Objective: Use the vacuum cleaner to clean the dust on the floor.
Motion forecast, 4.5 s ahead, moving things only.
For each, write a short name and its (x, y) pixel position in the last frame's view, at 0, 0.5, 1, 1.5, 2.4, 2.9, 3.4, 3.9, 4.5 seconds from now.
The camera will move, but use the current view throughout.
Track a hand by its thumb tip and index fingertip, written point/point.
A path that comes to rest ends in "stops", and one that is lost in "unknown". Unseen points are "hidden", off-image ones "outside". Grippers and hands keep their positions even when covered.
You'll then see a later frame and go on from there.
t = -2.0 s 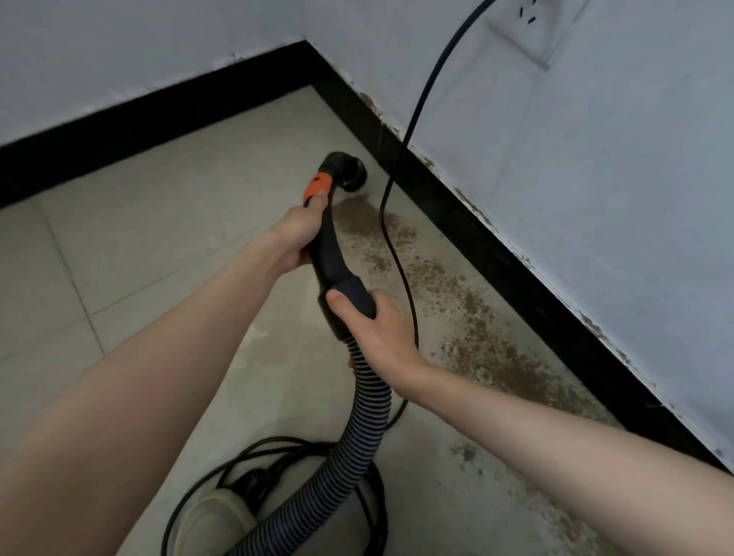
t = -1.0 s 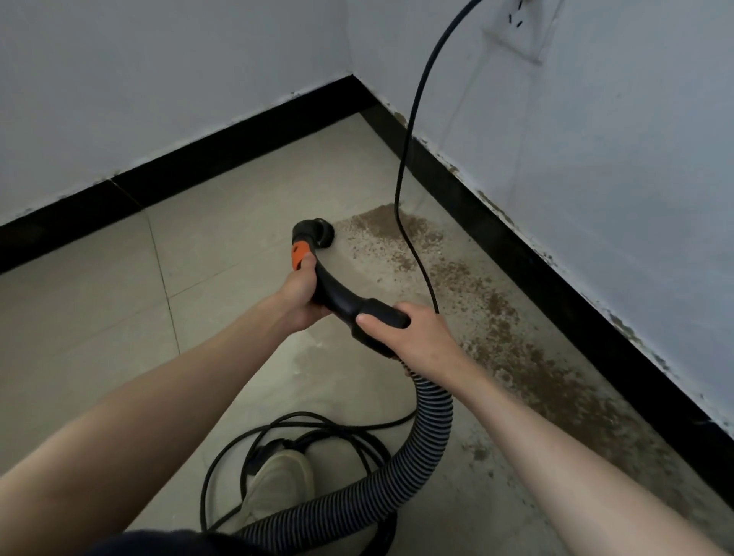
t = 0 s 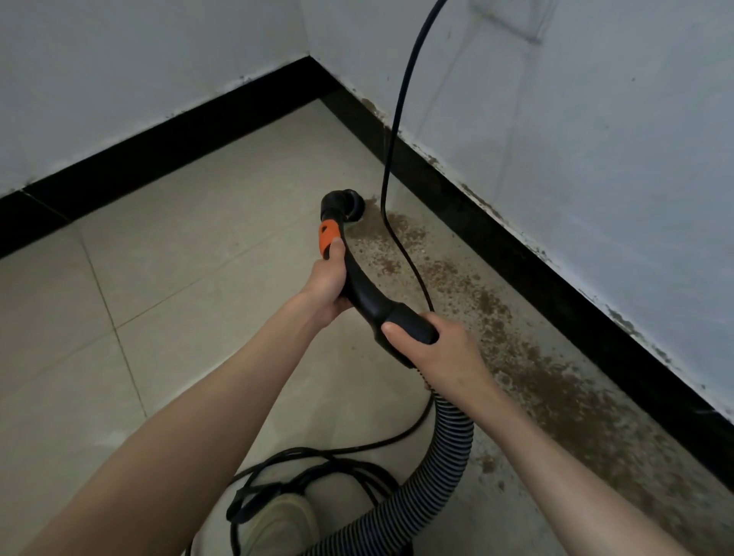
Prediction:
black vacuum hose with orange-trimmed handle and brush nozzle: (378, 307) (393, 285) (340, 247) (346, 215) (373, 292) (389, 340) (602, 379) (580, 394) (521, 363)
left hand: (339, 239)/(355, 262) (359, 216)/(371, 238) (306, 186)/(314, 210) (323, 157)/(330, 180) (331, 206)/(342, 237) (279, 50)/(291, 127) (540, 164)/(497, 202) (551, 266)/(524, 263) (519, 279)/(503, 298)
right hand: (387, 327)/(403, 341) (397, 299)/(413, 318) (337, 252)/(354, 268) (338, 219)/(356, 238) (383, 312)/(398, 328) (376, 419)/(395, 381) (599, 452)/(599, 414) (576, 425)/(584, 410) (494, 376)/(508, 370)

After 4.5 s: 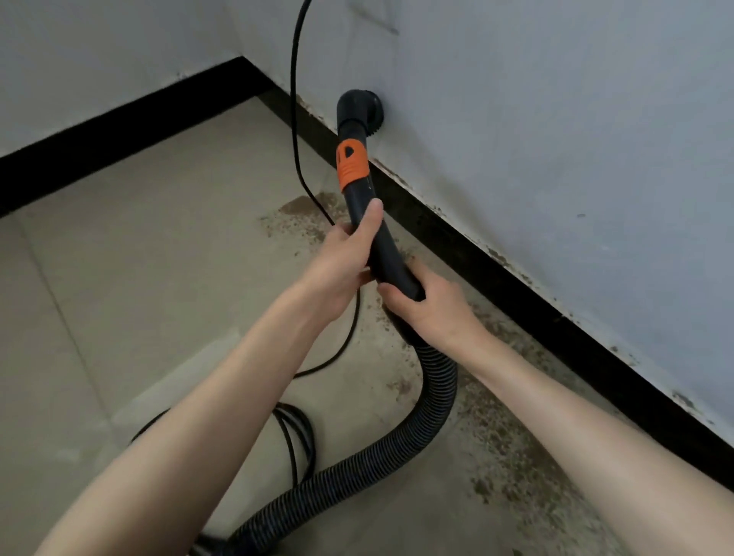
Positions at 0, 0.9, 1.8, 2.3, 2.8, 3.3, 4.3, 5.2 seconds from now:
black vacuum hose with orange-trimmed handle and brush nozzle: (393, 272) (362, 272) (370, 280) (284, 282) (270, 303) (278, 286) (256, 237) (305, 245)
black power cord: (312, 370) (312, 370) (180, 332) (146, 343) (162, 333) stops
left hand: (380, 202)/(382, 226) (324, 203)/(350, 213) (187, 329)/(185, 322) (150, 346)/(148, 347) (186, 337)/(174, 315) (207, 334)/(181, 316) stops
right hand: (373, 283)/(386, 279) (346, 298)/(362, 279) (347, 294)/(364, 284) (269, 287)/(290, 300) (255, 312)/(283, 310) (262, 293)/(291, 295) (245, 240)/(268, 254) (294, 247)/(310, 266)

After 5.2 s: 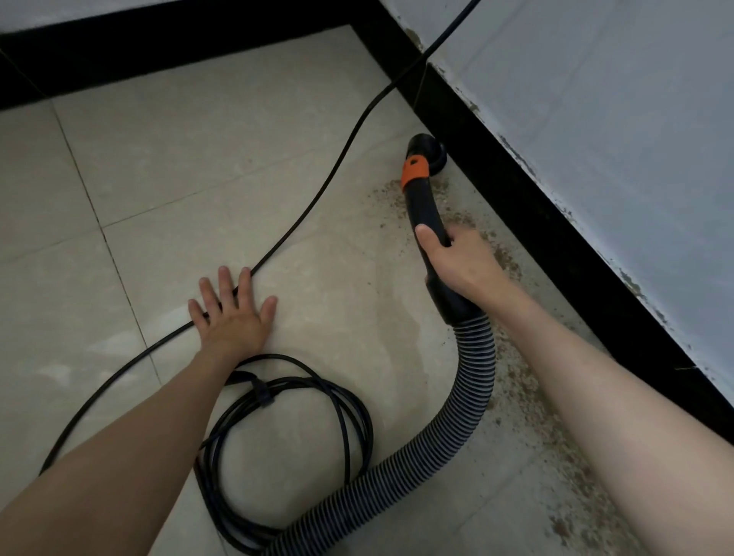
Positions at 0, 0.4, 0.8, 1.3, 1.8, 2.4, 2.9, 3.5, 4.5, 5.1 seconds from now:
black vacuum hose with orange-trimmed handle and brush nozzle: (430, 225) (440, 226) (380, 271) (416, 281) (391, 223) (382, 181) (397, 245) (426, 269) (431, 258) (423, 310)
right hand: (416, 224)/(430, 251) (425, 228)/(436, 254) (365, 272)/(388, 278) (400, 284)/(418, 298) (377, 223)/(394, 244) (370, 183)/(385, 207) (382, 247)/(398, 268) (410, 272)/(431, 292) (415, 260)/(430, 284) (409, 316)/(429, 330)

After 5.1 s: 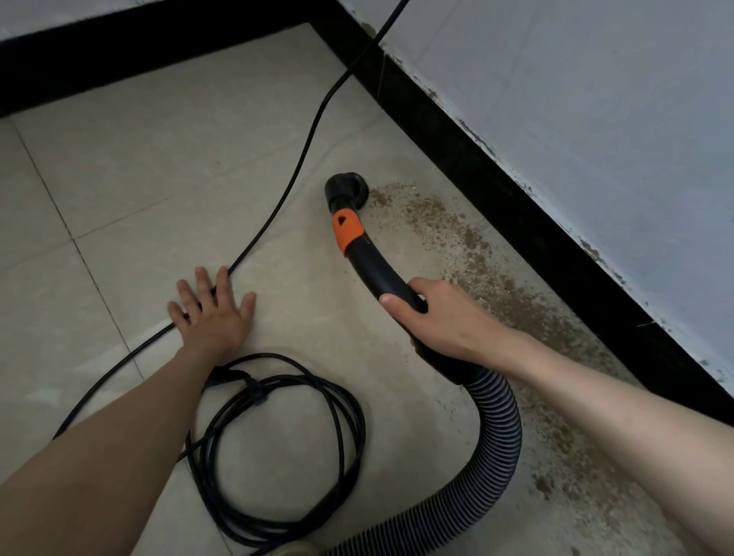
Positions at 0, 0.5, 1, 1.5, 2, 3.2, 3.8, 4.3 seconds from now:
black vacuum hose with orange-trimmed handle and brush nozzle: (392, 289) (420, 273) (442, 249) (457, 262) (384, 310) (471, 273) (392, 316) (383, 356)
black power cord: (216, 289) (215, 289) (217, 289) (217, 288) (217, 289) (217, 288) (231, 299) (231, 299)
left hand: (250, 294)/(221, 270) (251, 293)/(222, 269) (251, 293)/(221, 270) (252, 293)/(222, 271) (251, 293)/(222, 270) (251, 293)/(221, 270) (239, 281)/(215, 261) (322, 281)/(338, 305)
right hand: (378, 295)/(400, 308) (404, 274)/(422, 297) (428, 249)/(443, 274) (442, 264)/(455, 292) (365, 312)/(390, 327) (456, 273)/(469, 306) (377, 322)/(401, 326) (368, 370)/(402, 380)

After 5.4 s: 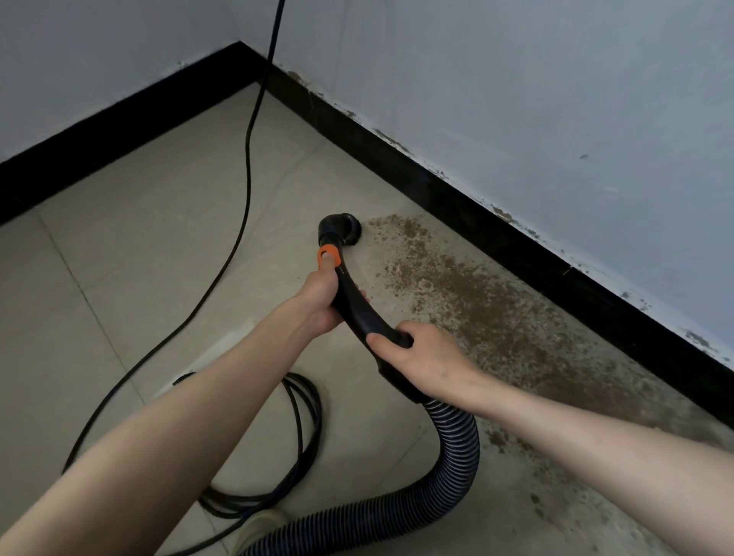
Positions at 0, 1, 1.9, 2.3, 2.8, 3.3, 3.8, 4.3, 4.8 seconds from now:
black vacuum hose with orange-trimmed handle and brush nozzle: (376, 329) (426, 309) (350, 383) (369, 366) (391, 343) (439, 331) (425, 340) (383, 406) (413, 409)
left hand: (333, 252)/(347, 277) (405, 226)/(414, 257) (280, 311)/(299, 333) (310, 292)/(324, 313) (360, 263)/(369, 289) (417, 249)/(426, 280) (386, 244)/(398, 276) (317, 313)/(337, 339) (357, 312)/(376, 339)
right hand: (366, 330)/(387, 355) (421, 309)/(434, 336) (340, 392)/(375, 411) (355, 375)/(385, 398) (383, 350)/(405, 370) (432, 337)/(450, 361) (417, 342)/(438, 363) (374, 420)/(402, 434) (406, 425)/(435, 443)

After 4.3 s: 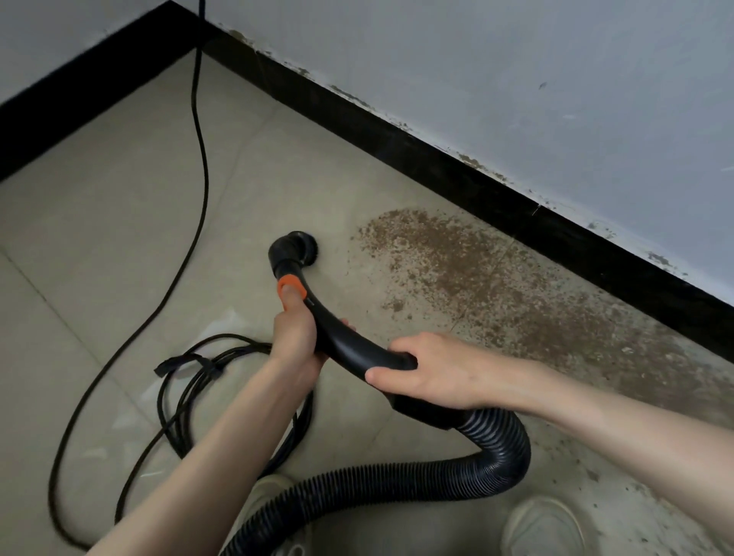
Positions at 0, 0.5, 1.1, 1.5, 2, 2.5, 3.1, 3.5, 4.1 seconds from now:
black vacuum hose with orange-trimmed handle and brush nozzle: (369, 359) (398, 358) (418, 331) (435, 319) (456, 322) (386, 350) (408, 398) (421, 378) (442, 331)
left hand: (292, 278)/(317, 303) (333, 272)/(356, 299) (372, 240)/(385, 271) (394, 230)/(406, 258) (430, 228)/(438, 260) (310, 262)/(332, 289) (342, 305)/(368, 334) (366, 284)/(383, 313) (400, 233)/(409, 269)
right hand: (360, 369)/(390, 380) (392, 370)/(423, 385) (408, 339)/(435, 359) (426, 322)/(443, 344) (450, 326)/(467, 355) (377, 360)/(410, 374) (398, 413)/(436, 438) (410, 389)/(446, 420) (428, 326)/(452, 368)

